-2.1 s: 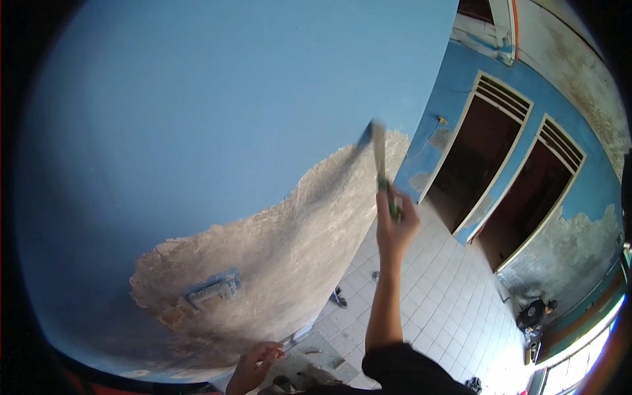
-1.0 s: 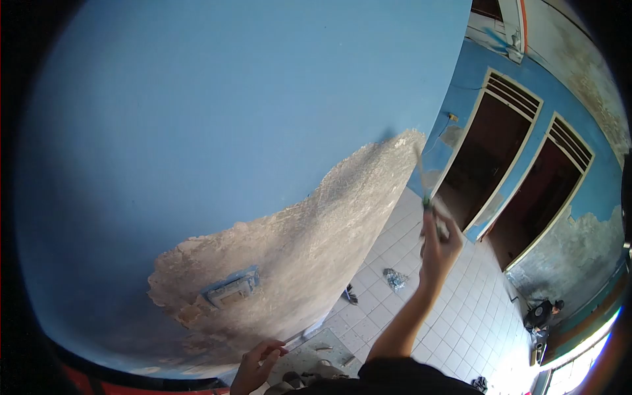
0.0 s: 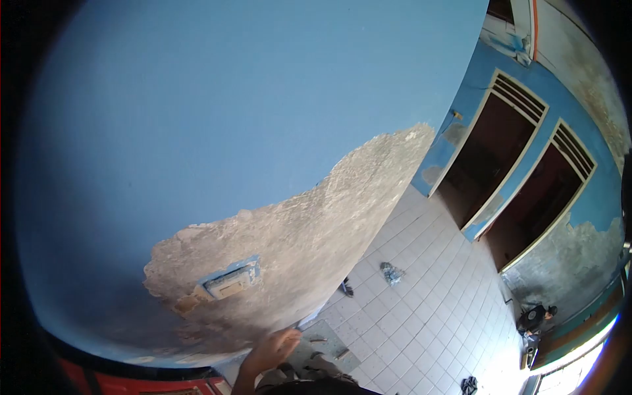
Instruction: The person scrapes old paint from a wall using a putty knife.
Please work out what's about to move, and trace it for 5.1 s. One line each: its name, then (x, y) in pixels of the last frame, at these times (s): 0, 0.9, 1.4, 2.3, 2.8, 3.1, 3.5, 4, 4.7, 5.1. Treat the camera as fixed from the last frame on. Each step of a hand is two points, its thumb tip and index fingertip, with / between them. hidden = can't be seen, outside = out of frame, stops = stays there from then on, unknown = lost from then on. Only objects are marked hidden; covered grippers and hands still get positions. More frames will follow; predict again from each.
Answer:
putty knife with green and black handle: (395, 241) (322, 264) (329, 255) (348, 211) (349, 219) (362, 206) (366, 194) (352, 227) (325, 277) (325, 275)
left hand: (300, 340)/(299, 336) (327, 271)/(336, 276) (334, 261)/(340, 269) (351, 227)/(355, 245) (355, 234)/(352, 247) (364, 218)/(355, 235) (372, 210)/(360, 228) (355, 242)/(355, 250) (328, 277)/(330, 283) (332, 276)/(333, 282)
right hand: (388, 392)/outside (311, 312)/(320, 280) (320, 294)/(328, 266) (356, 246)/(330, 245) (360, 248)/(336, 251) (371, 233)/(352, 241) (372, 233)/(349, 229) (364, 256)/(346, 269) (333, 292)/(319, 283) (332, 296)/(320, 285)

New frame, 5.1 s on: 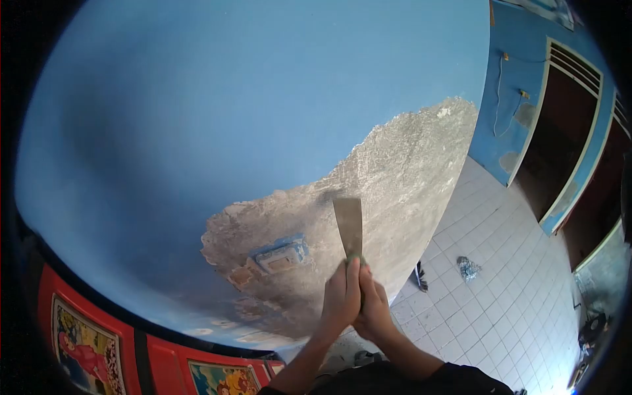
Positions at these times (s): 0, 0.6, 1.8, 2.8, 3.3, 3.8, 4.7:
putty knife with green and black handle: (353, 251) (354, 214) (354, 190) (321, 260) (323, 254) (381, 295) outside
left hand: (355, 250)/(362, 259) (352, 230)/(357, 239) (349, 212)/(348, 223) (318, 270)/(321, 274) (325, 256)/(324, 262) (356, 308)/(358, 299) (378, 325)/(376, 321)
right hand: (355, 271)/(349, 261) (363, 245)/(338, 246) (356, 227)/(332, 222) (331, 276)/(313, 272) (334, 264)/(318, 255) (387, 306)/(376, 318) outside

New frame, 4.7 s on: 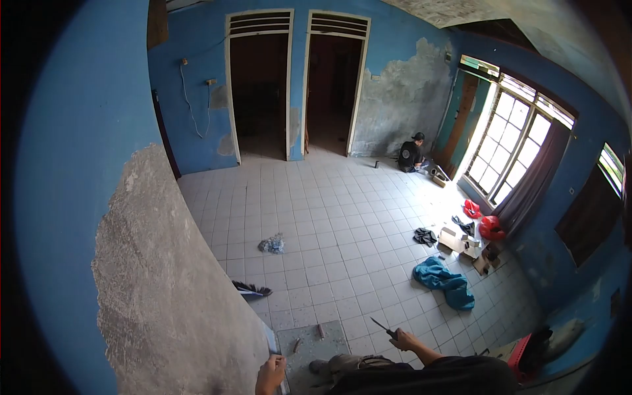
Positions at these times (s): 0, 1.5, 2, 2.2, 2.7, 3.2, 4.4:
putty knife with green and black handle: (388, 331) (184, 389) (168, 378) (159, 380) (173, 384) (123, 313) (118, 303)
left hand: (283, 360)/(279, 360) outside (208, 364)/(196, 373) (254, 388)/(215, 383) (215, 361)/(198, 363) (192, 345)/(166, 339) (233, 373)/(178, 366)
right hand: (389, 341)/(396, 335) (189, 384)/outside (163, 381)/(169, 387) (166, 368)/(172, 389) (174, 386)/(167, 385) (143, 344)/(126, 326) (125, 303)/(128, 321)

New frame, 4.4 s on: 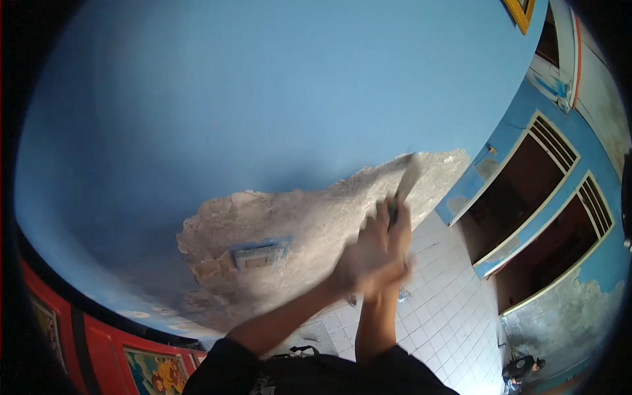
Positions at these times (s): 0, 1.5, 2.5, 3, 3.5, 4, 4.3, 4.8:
putty knife with green and black handle: (400, 196) (405, 198) (433, 220) (430, 182) (433, 200) (420, 207) (426, 197) (433, 184)
left hand: (429, 299)/(432, 262) (427, 247)/(420, 258) (454, 327)/(437, 331) (445, 242)/(431, 249) (469, 286)/(452, 293) (459, 382)/(490, 354) (446, 261)/(448, 235) (473, 278)/(486, 235)
right hand: (404, 203)/(389, 207) (420, 226)/(414, 236) (441, 225)/(431, 226) (436, 178)/(427, 177) (437, 204)/(436, 217) (425, 197)/(423, 199) (416, 205)/(412, 203) (422, 214)/(416, 215)

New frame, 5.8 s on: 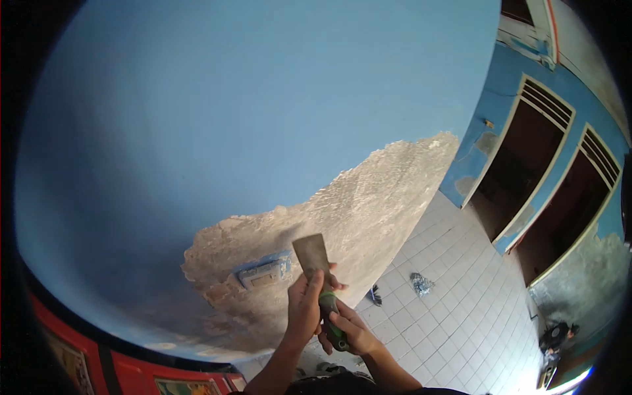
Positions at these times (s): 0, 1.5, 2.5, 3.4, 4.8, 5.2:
putty knife with green and black handle: (323, 289) (333, 255) (347, 199) (349, 224) (373, 219) (380, 206)
left hand: (319, 272)/(333, 266) (338, 263)/(337, 262) (357, 218)/(344, 212) (355, 221)/(351, 227) (377, 216)/(374, 224) (386, 208)/(379, 216)
right hand: (333, 307)/(319, 311) (319, 319)/(335, 287) (321, 283)/(344, 248) (352, 290)/(337, 268) (376, 265)/(360, 253) (389, 251)/(368, 255)

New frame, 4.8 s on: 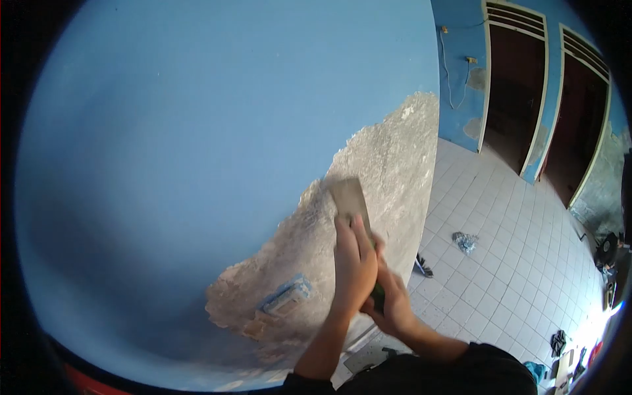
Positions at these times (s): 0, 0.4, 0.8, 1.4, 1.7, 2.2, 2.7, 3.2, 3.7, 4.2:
putty knife with green and black handle: (358, 223) (359, 210) (355, 225) (351, 184) (369, 208) (358, 190) (396, 296) (454, 356) (440, 288) (425, 284)
left hand: (360, 220)/(364, 227) (364, 210)/(363, 219) (360, 223)/(359, 231) (356, 186)/(348, 183) (376, 199)/(373, 206) (364, 196)/(365, 205) (389, 305)/(387, 296) (406, 352)/(410, 344) outside (396, 316)/(402, 306)
right hand: (375, 271)/(358, 260) (384, 252)/(362, 264) (372, 276)/(353, 270) (370, 238)/(357, 220) (395, 245)/(373, 247) (389, 226)/(365, 234) (404, 305)/(396, 318) (450, 365)/(458, 360) (433, 299)/(441, 297) (424, 303)/(431, 287)

